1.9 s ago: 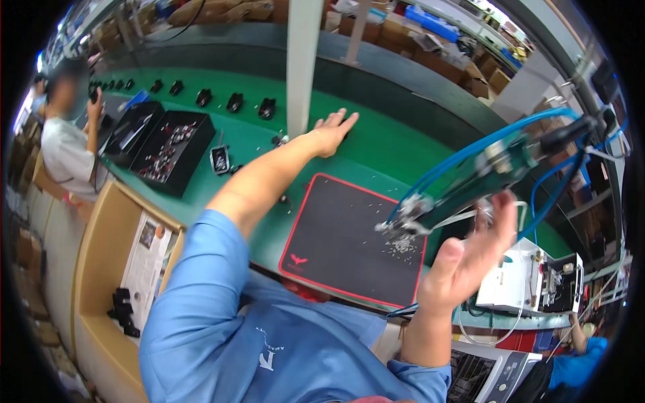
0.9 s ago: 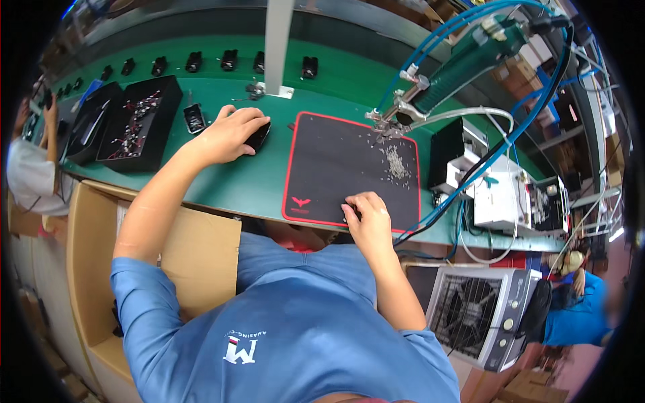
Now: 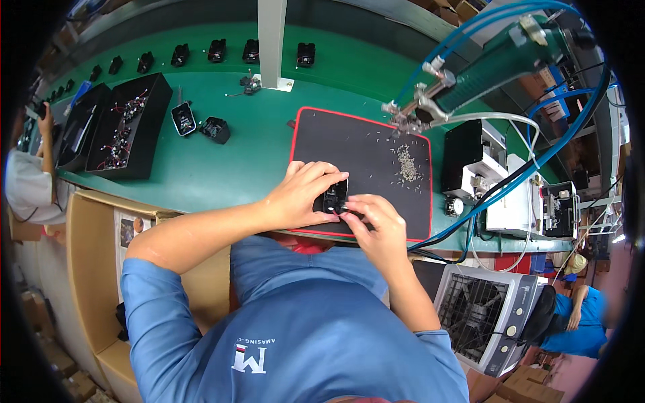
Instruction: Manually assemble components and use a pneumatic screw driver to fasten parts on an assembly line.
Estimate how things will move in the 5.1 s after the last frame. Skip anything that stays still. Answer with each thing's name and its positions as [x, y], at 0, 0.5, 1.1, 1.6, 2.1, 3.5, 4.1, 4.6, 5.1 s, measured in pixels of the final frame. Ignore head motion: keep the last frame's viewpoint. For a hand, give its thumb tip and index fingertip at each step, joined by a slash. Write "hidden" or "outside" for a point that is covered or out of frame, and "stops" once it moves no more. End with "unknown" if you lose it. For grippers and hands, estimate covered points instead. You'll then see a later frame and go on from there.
green pneumatic screwdriver: [492, 66] [492, 66] [505, 113] [459, 140] [453, 145] [441, 131] [439, 118] [491, 149] [480, 59]
black plastic housing: [333, 196] [328, 198] [329, 195] [330, 191] [330, 191] [329, 202] [329, 197] [332, 67] [301, 56]
left hand: [330, 221]/[346, 176] [326, 219]/[346, 180] [331, 218]/[333, 193] [335, 219]/[326, 200] [333, 220]/[326, 201] [336, 221]/[340, 182] [332, 217]/[338, 175] [325, 84]/[328, 55] [249, 115]/[263, 95]
right hand: [346, 217]/[349, 206] [332, 210]/[335, 199] [529, 120]/[528, 88] [513, 192]/[417, 104] [495, 197]/[400, 117] [486, 176]/[384, 103] [494, 163]/[390, 94] [484, 162]/[475, 128] [357, 188]/[360, 158]

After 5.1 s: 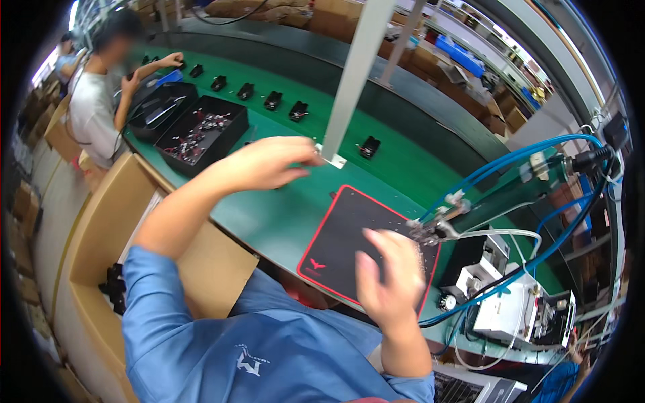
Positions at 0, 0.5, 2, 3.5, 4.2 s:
black plastic housing: [271, 175] [271, 175] [299, 188] [338, 259] [336, 260]
small wired circuit board: [314, 152] [314, 149] [352, 259] [335, 267] hidden
left hand: [303, 175]/[318, 164] [178, 249]/[180, 243] [302, 214]/[315, 169] [330, 282]/[353, 247] [331, 279]/[357, 246]
right hand: [364, 255]/[373, 233] [315, 165]/[312, 154] [358, 264]/[354, 251] [338, 276]/[341, 271] [337, 277]/[340, 271]

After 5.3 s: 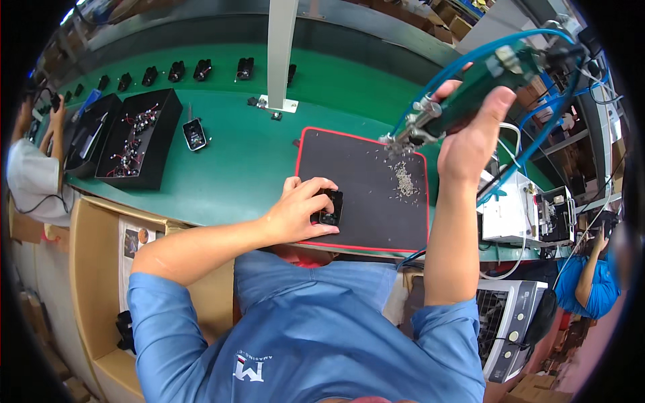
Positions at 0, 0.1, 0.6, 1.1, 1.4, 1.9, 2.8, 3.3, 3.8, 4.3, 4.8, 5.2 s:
green pneumatic screwdriver: [476, 91] [480, 111] [435, 151] [443, 148] [436, 154] [431, 126] [413, 133] [496, 102] [474, 142] [466, 88] stops
black plastic housing: [329, 208] [327, 206] [325, 204] [326, 203] [326, 204] [326, 210] [326, 211] [325, 203] [327, 84] [309, 81] stops
black plastic housing: hidden hidden hidden hidden hidden hidden hidden hidden hidden hidden [152, 352] [151, 311]
small wired circuit board: [276, 116] [276, 116] [276, 116] [276, 116] [276, 116] [276, 116] [276, 116] [276, 116] [281, 114] [284, 112] [287, 111] [279, 237]
left hand: [330, 232]/[326, 212] [330, 231]/[326, 212] [332, 233]/[325, 215] [332, 232]/[325, 214] [333, 231]/[325, 213] [335, 232]/[331, 196] [335, 234]/[333, 197] [331, 225]/[335, 182] [331, 101]/[329, 67] [156, 265]/[149, 253] [147, 343]/[137, 340] [129, 316]/[123, 309]
right hand: [511, 88]/[460, 62] [535, 125]/[456, 71] [469, 190]/[385, 127] [475, 189]/[393, 128] [469, 195]/[388, 137] [486, 165]/[381, 103] [460, 170]/[368, 117] [531, 138]/[452, 72] [440, 164]/[459, 137] [274, 138]/[283, 124] [285, 114]/[289, 106] [286, 224]/[277, 219]

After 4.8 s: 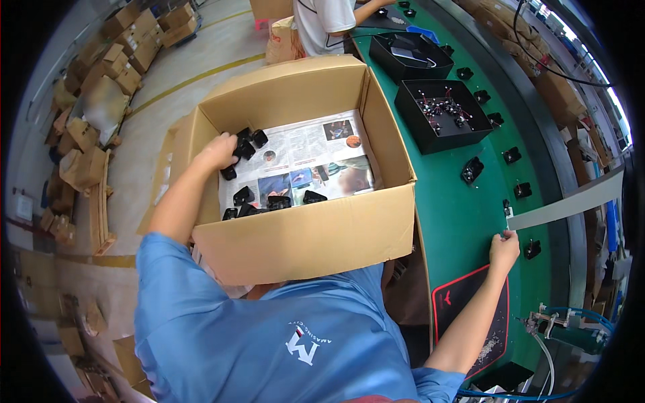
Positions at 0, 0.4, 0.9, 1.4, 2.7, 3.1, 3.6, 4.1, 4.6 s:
green pneumatic screwdriver: [569, 326] [569, 326] [569, 326] [569, 326] [569, 326] [570, 348] [542, 352] [537, 352] [560, 354]
black plastic housing: [229, 170] [292, 170] [430, 178] [463, 304] [451, 306] stops
small wired circuit board: [503, 236] [447, 288] [448, 342] [445, 344] [464, 309] [463, 310] hidden hidden hidden
left hand: [237, 165]/[235, 152] [252, 138]/[257, 131] [431, 168]/[447, 168] [443, 314]/[480, 304] [429, 317]/[465, 307] [434, 316]/[451, 304] [434, 319]/[448, 305] [432, 318]/[452, 308] [435, 318]/[459, 303]
right hand: [497, 234]/[503, 233] [436, 282]/[438, 274] [432, 333]/[441, 329] [430, 338]/[438, 337] [487, 348]/[509, 344] [579, 361]/[580, 328] [532, 384]/[541, 318] [525, 383]/[534, 320] [555, 394]/[569, 317]

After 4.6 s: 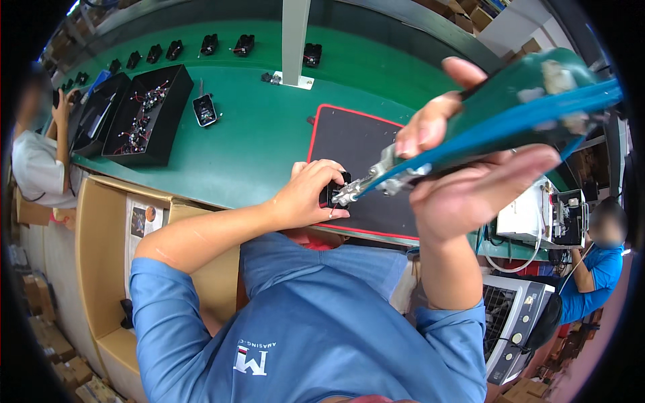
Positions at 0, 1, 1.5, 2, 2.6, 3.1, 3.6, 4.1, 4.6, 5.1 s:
green pneumatic screwdriver: [494, 119] [442, 112] [493, 135] [519, 112] [500, 83] stops
black plastic housing: [335, 191] [338, 193] [356, 71] [330, 63] stops
handful of black plastic housings: hidden hidden hidden hidden [191, 303] [191, 303] [186, 333] [195, 317] [195, 274] [202, 275]
bunch of small wired components: [144, 114] [144, 114] [144, 114] [144, 114] [144, 114] [144, 114] [144, 114] [156, 109] [154, 117] [156, 135]
left hand: [344, 217]/[340, 185] [344, 218]/[346, 175] [356, 90]/[358, 56] [299, 151]/[315, 118] [166, 325]/[152, 314] [170, 322]/[158, 314] [203, 333]/[181, 324] [201, 318]/[190, 318] [217, 288]/[188, 252] [218, 295]/[214, 258]
right hand: [558, 170]/[443, 64] [493, 151]/[400, 91] [481, 154]/[481, 110] [518, 148]/[525, 112] [240, 154]/[237, 139] [223, 108]/[216, 79] [144, 109]/[140, 99] [147, 132]/[147, 108] [157, 137]/[145, 118] [163, 146]/[149, 134]

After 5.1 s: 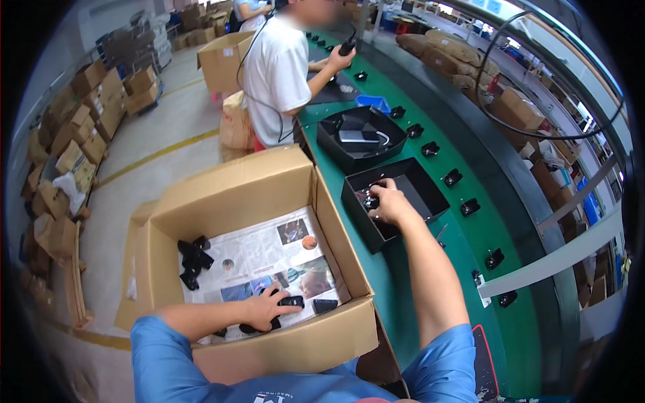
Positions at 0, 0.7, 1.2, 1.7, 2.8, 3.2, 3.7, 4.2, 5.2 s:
handful of black plastic housings: [280, 307] [275, 300] [259, 281] [412, 290] [431, 328] stops
black plastic housing: hidden hidden hidden hidden [452, 309] [452, 319] [444, 353] [422, 378] [432, 374]
bunch of small wired components: [372, 198] [450, 225] [465, 292] [467, 292] [471, 299] stops
small wired circuit board: hidden hidden hidden hidden hidden [463, 315] hidden hidden [434, 401]
left hand: [269, 327]/[301, 310] [264, 319]/[284, 304] [256, 299]/[271, 265] [396, 305]/[439, 263] [450, 327]/[445, 309] [449, 336]/[449, 321] [433, 367]/[441, 349] [408, 385]/[437, 386] [419, 379]/[450, 368]
right hand: [371, 215]/[371, 192] [447, 221]/[452, 213] [463, 285]/[468, 280] [455, 307]/[473, 294] [450, 316]/[461, 312] [457, 314]/[464, 312] [440, 385]/[446, 380] [431, 401]/[446, 394] [427, 402]/[440, 400]

